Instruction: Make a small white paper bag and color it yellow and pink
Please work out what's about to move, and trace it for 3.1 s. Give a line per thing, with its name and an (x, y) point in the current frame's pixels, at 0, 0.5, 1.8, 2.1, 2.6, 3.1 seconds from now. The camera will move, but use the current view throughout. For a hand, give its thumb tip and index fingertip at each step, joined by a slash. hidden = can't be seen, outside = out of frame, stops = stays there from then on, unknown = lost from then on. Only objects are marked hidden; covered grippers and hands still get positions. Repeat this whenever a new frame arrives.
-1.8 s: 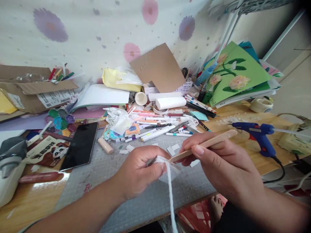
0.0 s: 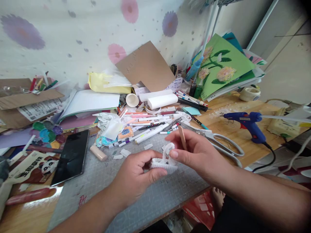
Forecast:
small white paper bag: (164, 164) (158, 169) (160, 161) (159, 160) (157, 161) (142, 146)
wooden craft stick: (183, 140) (173, 159) (201, 152) (192, 151) (226, 126) (196, 118)
left hand: (168, 170)/(165, 166) (165, 172)/(168, 169) (166, 166)/(166, 160) (164, 165)/(165, 160) (160, 158)/(160, 161) (147, 140)/(147, 138)
right hand: (167, 153)/(168, 143) (170, 163)/(169, 168) (184, 158)/(176, 158) (179, 157)/(170, 157) (215, 123)/(205, 135) (184, 124)/(178, 132)

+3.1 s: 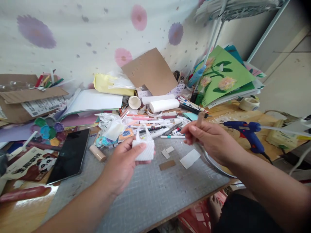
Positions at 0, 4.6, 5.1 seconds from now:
small white paper bag: (144, 149) (154, 160) (152, 155)
wooden craft stick: (198, 124) (175, 144) (175, 144)
blue hot glue gun: (246, 131) (210, 190) (246, 125)
left hand: (149, 143)/(149, 141) (161, 164)/(160, 163) (158, 158)/(158, 156)
right hand: (186, 129)/(179, 137) (205, 182)/(211, 186) (231, 125)/(236, 129)

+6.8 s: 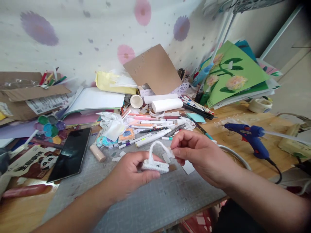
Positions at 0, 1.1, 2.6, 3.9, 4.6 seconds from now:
small white paper bag: (155, 166) (144, 150) (157, 169) (142, 147) (145, 150)
wooden craft stick: (174, 151) (174, 151) (174, 151) (174, 151) (178, 158)
left hand: (160, 176)/(162, 167) (150, 152)/(150, 149) (161, 177)/(163, 168) (149, 150)/(149, 145) (151, 154)/(150, 149)
right hand: (171, 152)/(174, 150) (185, 151)/(188, 157) (167, 163)/(175, 162) (176, 161)/(175, 166) (187, 148)/(183, 153)

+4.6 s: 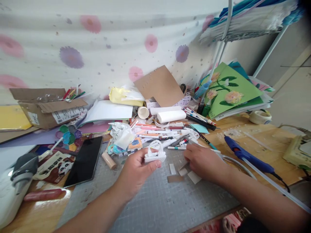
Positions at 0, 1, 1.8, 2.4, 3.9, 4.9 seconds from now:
small white paper bag: (155, 157) (160, 167) (163, 171) (158, 167) (158, 172) (165, 183)
wooden craft stick: (185, 166) (199, 154) (193, 157) (197, 148) (197, 155) (189, 153)
left hand: (161, 160)/(159, 156) (168, 171)/(166, 164) (169, 172)/(169, 171) (164, 164)/(166, 166) (165, 167)/(164, 171) (172, 182)/(167, 188)
right hand: (193, 157)/(189, 162) (190, 157)/(189, 160) (187, 160)/(186, 161) (194, 151)/(194, 151) (189, 159)/(189, 160) (170, 164)/(180, 165)

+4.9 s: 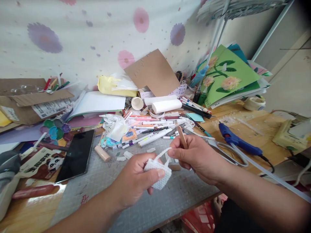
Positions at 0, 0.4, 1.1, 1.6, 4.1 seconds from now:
small white paper bag: (158, 173) (157, 164) (155, 159) (155, 161) (151, 147)
wooden craft stick: (184, 142) (197, 128) (199, 140) (196, 150) (178, 159)
blue hot glue gun: (238, 140) (238, 140) (238, 140) (238, 140) (241, 126)
left hand: (166, 172)/(162, 177) (164, 160)/(163, 162) (162, 158)/(163, 154) (162, 160)/(163, 158) (150, 142)/(149, 141)
right hand: (164, 154)/(174, 154) (192, 124)/(182, 140) (191, 139)/(187, 148) (183, 153)/(178, 158) (237, 132)/(240, 131)

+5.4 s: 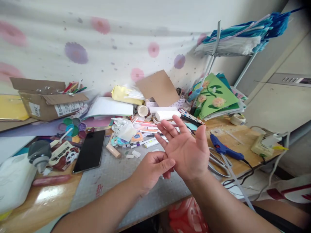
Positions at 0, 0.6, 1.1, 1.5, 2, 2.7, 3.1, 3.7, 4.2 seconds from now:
small white paper bag: hidden hidden hidden (159, 168) (159, 165) (167, 160) (161, 148) (160, 148) (170, 158)
wooden craft stick: (179, 157) (179, 157) (179, 157) (179, 157) (177, 155) (183, 146) (179, 154) (177, 153) hidden
left hand: (175, 157)/(170, 172) (180, 169)/(180, 172) (171, 164)/(168, 173) (160, 167)/(156, 157) (161, 169)/(157, 161) (170, 164)/(169, 159) (163, 145)/(159, 145) (161, 145)/(157, 145) (172, 162)/(171, 156)
right hand: (203, 122)/(179, 116) (212, 123)/(191, 119) (175, 140)/(171, 141) (183, 166)/(179, 167) (186, 157)/(181, 158) (189, 148)/(184, 149) (182, 150)/(178, 150) (177, 148)/(177, 153) (178, 145)/(178, 147)

